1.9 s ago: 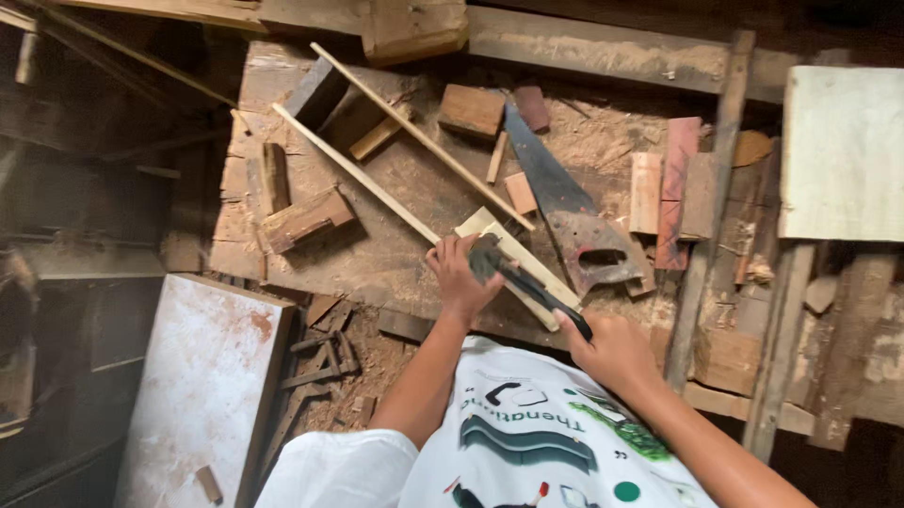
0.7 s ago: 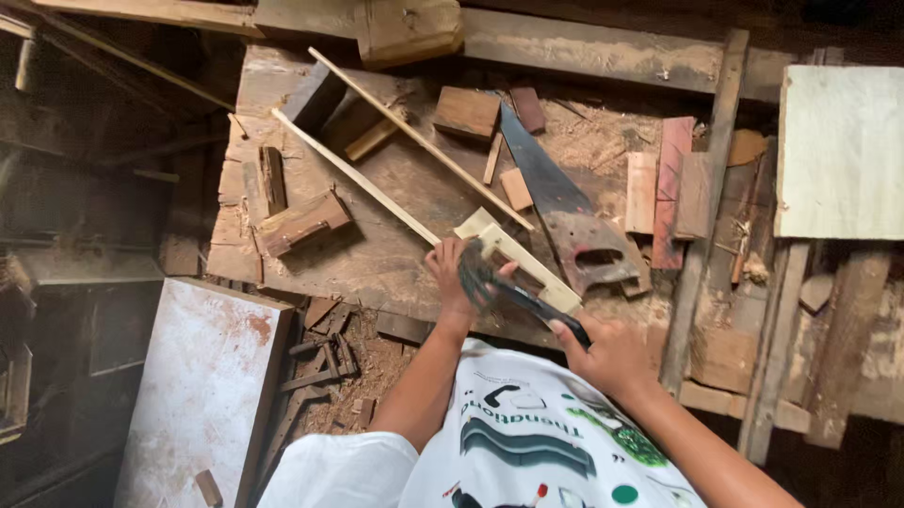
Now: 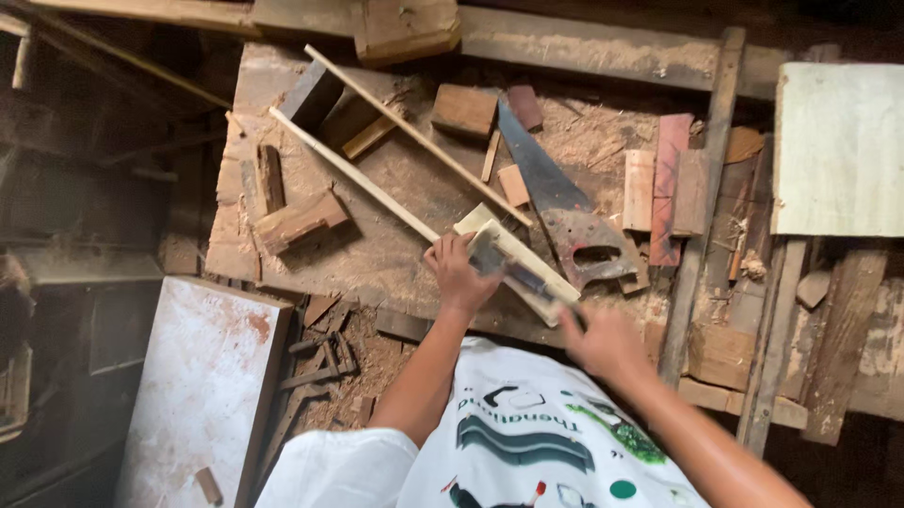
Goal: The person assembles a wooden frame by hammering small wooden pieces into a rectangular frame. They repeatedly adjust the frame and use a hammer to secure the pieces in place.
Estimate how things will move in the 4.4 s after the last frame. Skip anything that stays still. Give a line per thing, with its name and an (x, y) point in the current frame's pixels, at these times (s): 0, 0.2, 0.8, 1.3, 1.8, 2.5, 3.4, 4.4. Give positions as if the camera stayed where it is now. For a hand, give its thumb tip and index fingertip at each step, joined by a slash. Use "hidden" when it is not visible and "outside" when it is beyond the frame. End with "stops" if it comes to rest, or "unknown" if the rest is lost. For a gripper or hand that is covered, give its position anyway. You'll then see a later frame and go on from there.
black-handled claw hammer: (525, 279) (515, 286) (547, 250) (573, 279) (552, 296) (531, 295) (525, 288) (578, 312)
long wooden frame with dark end block: (391, 162) (386, 156) (384, 158) (399, 163) (405, 176) (390, 169) stops
left hand: (510, 262)/(473, 232) (511, 258)/(475, 237) (509, 256)/(468, 233) (456, 272)/(451, 228) (484, 271)/(482, 228) (494, 235)/(507, 215) (496, 237)/(485, 242) (481, 278)/(465, 235)
right hand: (552, 311)/(569, 314) (555, 310)/(567, 315) (574, 294)/(588, 322) (579, 327)/(590, 362) (554, 344)/(545, 375) (520, 347)/(516, 369) (517, 336)/(525, 355) (574, 364)/(572, 396)

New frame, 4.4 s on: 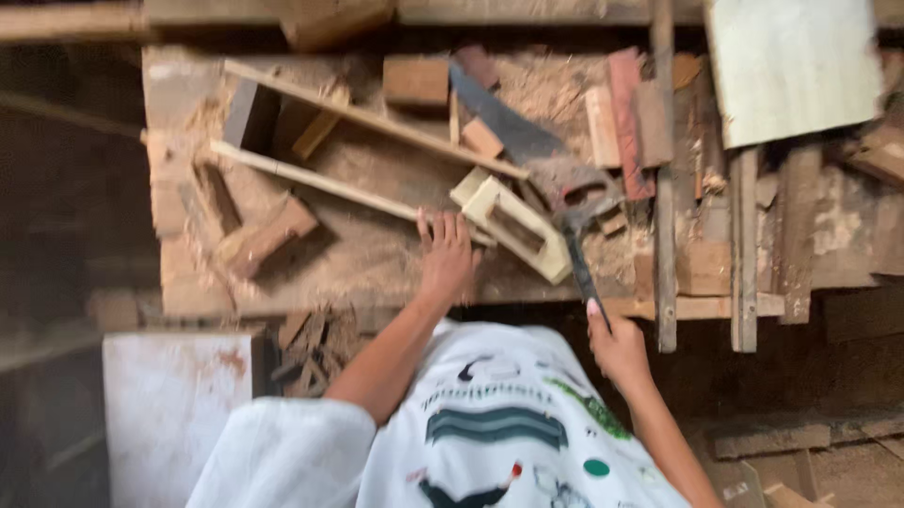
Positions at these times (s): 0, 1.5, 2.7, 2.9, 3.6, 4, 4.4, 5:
black-handled claw hammer: (581, 265) (532, 208) (560, 189) (546, 191) (547, 198) (552, 200) (553, 187) (557, 190)
small pale rectangular wooden frame: (518, 230) (503, 221) (514, 218) (517, 220) (513, 220) (520, 222) (512, 218) (516, 214)
long wooden frame with dark end block: (356, 158) (344, 156) (344, 147) (345, 149) (341, 151) (344, 152) (336, 147) (339, 144)
left hand: (481, 255)/(456, 216) (529, 247)/(442, 203) (537, 242)/(449, 200) (536, 242)/(448, 200) (536, 241)/(449, 198) (538, 239)/(449, 197) stops
right hand: (591, 314)/(594, 344) (570, 247)/(596, 252) (579, 232)/(603, 239) (574, 227)/(601, 233) (583, 236)/(606, 250) (580, 236)/(605, 246) (579, 238)/(604, 247) (586, 232)/(609, 243)

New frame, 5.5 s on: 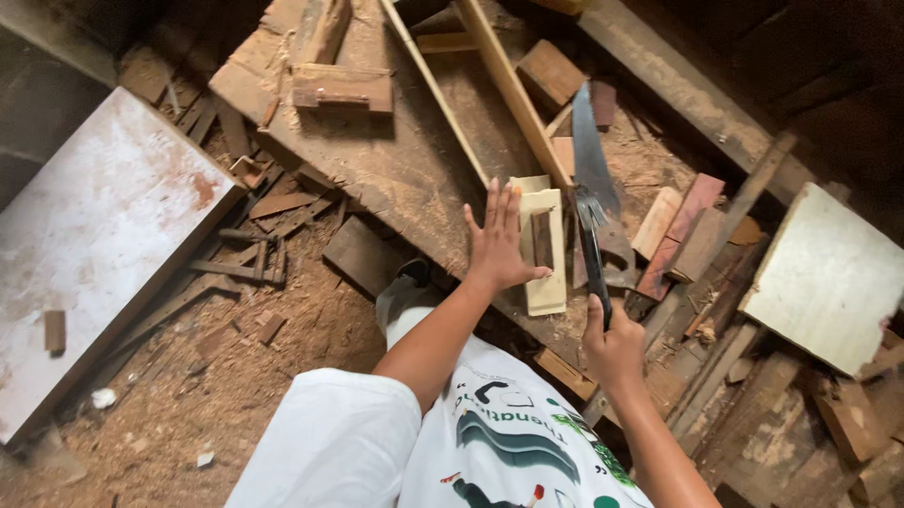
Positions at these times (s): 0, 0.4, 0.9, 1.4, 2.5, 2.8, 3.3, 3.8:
black-handled claw hammer: (590, 254) (595, 249) (572, 260) (584, 251) (622, 235) (620, 226) (612, 257) (612, 257)
long wooden frame with dark end block: (460, 73) (456, 72) (453, 75) (450, 68) (466, 90) (471, 92) (458, 97) (470, 94)
left hand: (549, 277)/(513, 191) (547, 275)/(510, 189) (543, 278)/(509, 192) (544, 273)/(504, 191) (517, 201)/(498, 201) (511, 217)/(491, 217) (507, 221)/(490, 210) (502, 232)/(505, 197)
right hand: (592, 301)/(592, 318) (591, 299)/(597, 316) (583, 302)/(593, 314) (588, 299)/(593, 318) (612, 280)/(617, 288) (573, 270)/(603, 265) (504, 286)/(552, 263) (517, 276)/(566, 263)

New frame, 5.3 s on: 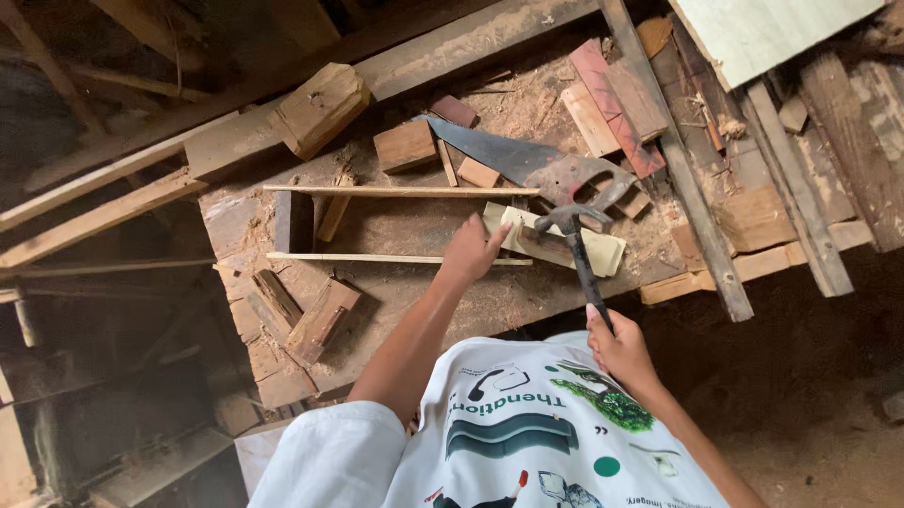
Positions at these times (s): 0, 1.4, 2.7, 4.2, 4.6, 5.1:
black-handled claw hammer: (583, 264) (558, 264) (560, 272) (581, 247) (583, 239) (590, 229)
small pale rectangular wooden frame: (561, 243) (562, 231) (562, 231) (565, 224) (575, 220) (584, 218)
long wooden frame with dark end block: (393, 223) (398, 228) (389, 229) (397, 220) (406, 223) (411, 220)
left hand: (514, 227)/(479, 219) (471, 266)/(468, 180) (473, 271)/(468, 181) (507, 242)/(504, 241) (513, 242)/(509, 235) (515, 236)/(511, 240)
right hand: (591, 313)/(592, 336) (566, 309)/(579, 320) (571, 316)/(588, 321) (630, 263)/(664, 260) (629, 245)/(654, 237) (630, 241)/(659, 236)

